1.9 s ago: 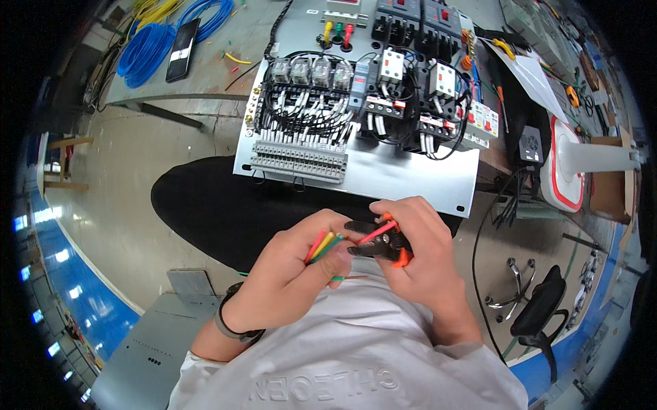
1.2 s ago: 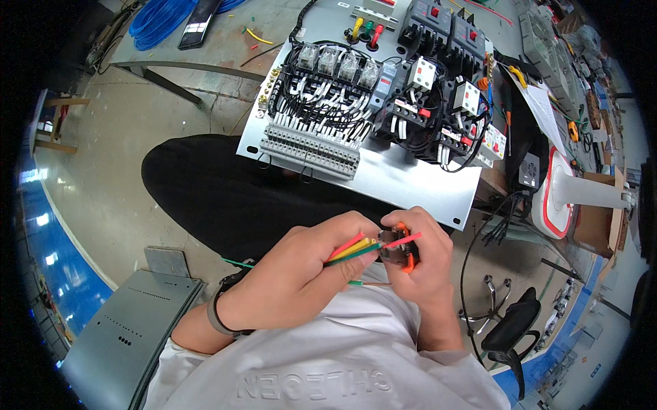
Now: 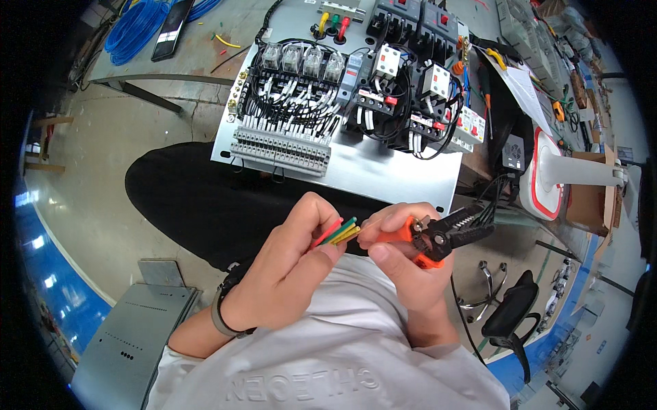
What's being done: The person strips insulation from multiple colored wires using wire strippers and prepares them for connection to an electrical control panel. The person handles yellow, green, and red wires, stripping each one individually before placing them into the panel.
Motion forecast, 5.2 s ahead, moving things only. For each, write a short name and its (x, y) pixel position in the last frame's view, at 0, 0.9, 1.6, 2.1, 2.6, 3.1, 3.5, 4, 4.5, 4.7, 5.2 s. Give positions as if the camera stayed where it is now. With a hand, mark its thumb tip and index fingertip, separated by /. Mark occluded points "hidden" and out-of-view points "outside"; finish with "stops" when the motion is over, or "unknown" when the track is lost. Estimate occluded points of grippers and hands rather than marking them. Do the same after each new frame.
orange-handled wire stripper: (431, 241) (437, 253) (440, 243) (425, 235) (451, 237) (402, 233) (384, 239) (388, 244) (389, 244) (386, 235) (479, 196)
bundle of red, yellow and green wires: (331, 237) (353, 241) (347, 266) (338, 250) (339, 235) (325, 229) (321, 230) (326, 237) (328, 240) (330, 233) (328, 221)
left hand: (335, 249)/(334, 238) (354, 248)/(356, 235) (360, 274)/(346, 258) (363, 260)/(348, 239) (356, 244)/(358, 241) (354, 237)/(361, 247) (350, 234)/(356, 231) (352, 244)/(356, 250) (357, 246)/(365, 245) (358, 239)/(364, 237) (356, 228)/(362, 240)
right hand: (371, 250)/(386, 222) (382, 270)/(389, 243) (381, 259)/(388, 239) (369, 239)/(389, 219) (392, 232)/(413, 213) (391, 241)/(395, 210) (388, 241)/(386, 209) (381, 245)/(380, 215) (375, 234)/(382, 216) (373, 222)/(383, 213) (455, 183)/(449, 178)

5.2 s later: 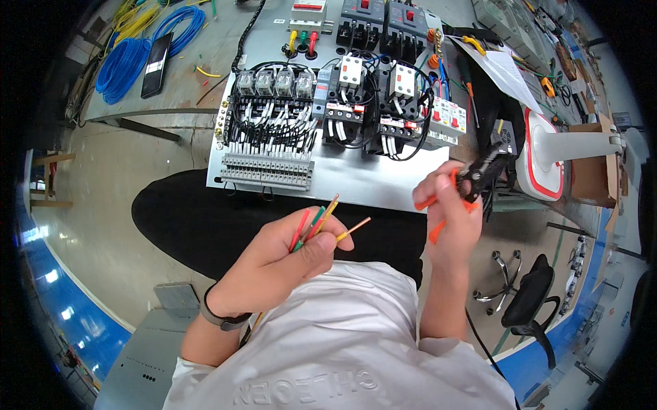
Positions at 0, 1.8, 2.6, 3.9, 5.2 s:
orange-handled wire stripper: (465, 189) (409, 217) (406, 209) (415, 216) (421, 234)
bundle of red, yellow and green wires: (309, 232) (330, 223) (335, 236) (334, 241) (318, 239)
left hand: (335, 235)/(345, 247) (335, 233)/(344, 229) (334, 239)/(345, 252) (335, 240)/(339, 237) (330, 244)/(327, 226)
right hand: (438, 179)/(431, 174) (355, 223)/(366, 212) (354, 230)/(361, 215) (358, 236)/(372, 217) (359, 259)/(372, 239)

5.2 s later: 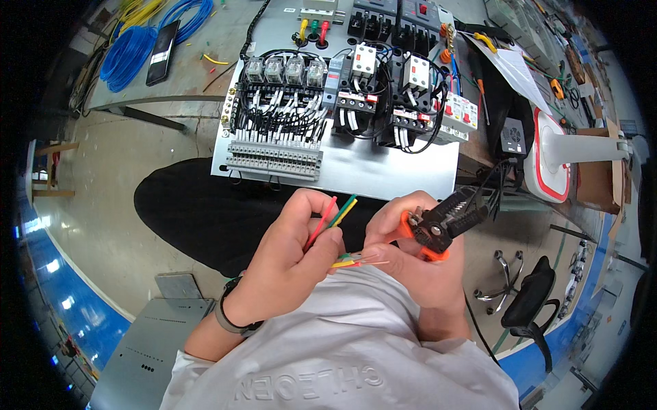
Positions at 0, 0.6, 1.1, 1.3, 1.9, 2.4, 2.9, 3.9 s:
orange-handled wire stripper: (433, 230) (435, 230) (424, 207) (430, 211) (382, 237) (383, 239) (384, 242) (448, 204)
bundle of red, yellow and green wires: (326, 232) (325, 232) (335, 237) (331, 233) (325, 238) (326, 240) (332, 247) (338, 244)
left hand: (339, 237)/(335, 219) (344, 235)/(331, 231) (350, 237)/(345, 236) (345, 232)/(346, 235) (334, 237)/(342, 234) (339, 241)/(345, 240) (345, 246)/(349, 245) (351, 246)/(353, 252)
right hand: (369, 253)/(382, 233) (369, 252)/(381, 235) (359, 231)/(380, 204) (370, 222)/(383, 203) (383, 236)/(376, 208) (380, 239)/(372, 211) (376, 244)/(369, 213) (416, 199)/(416, 202)

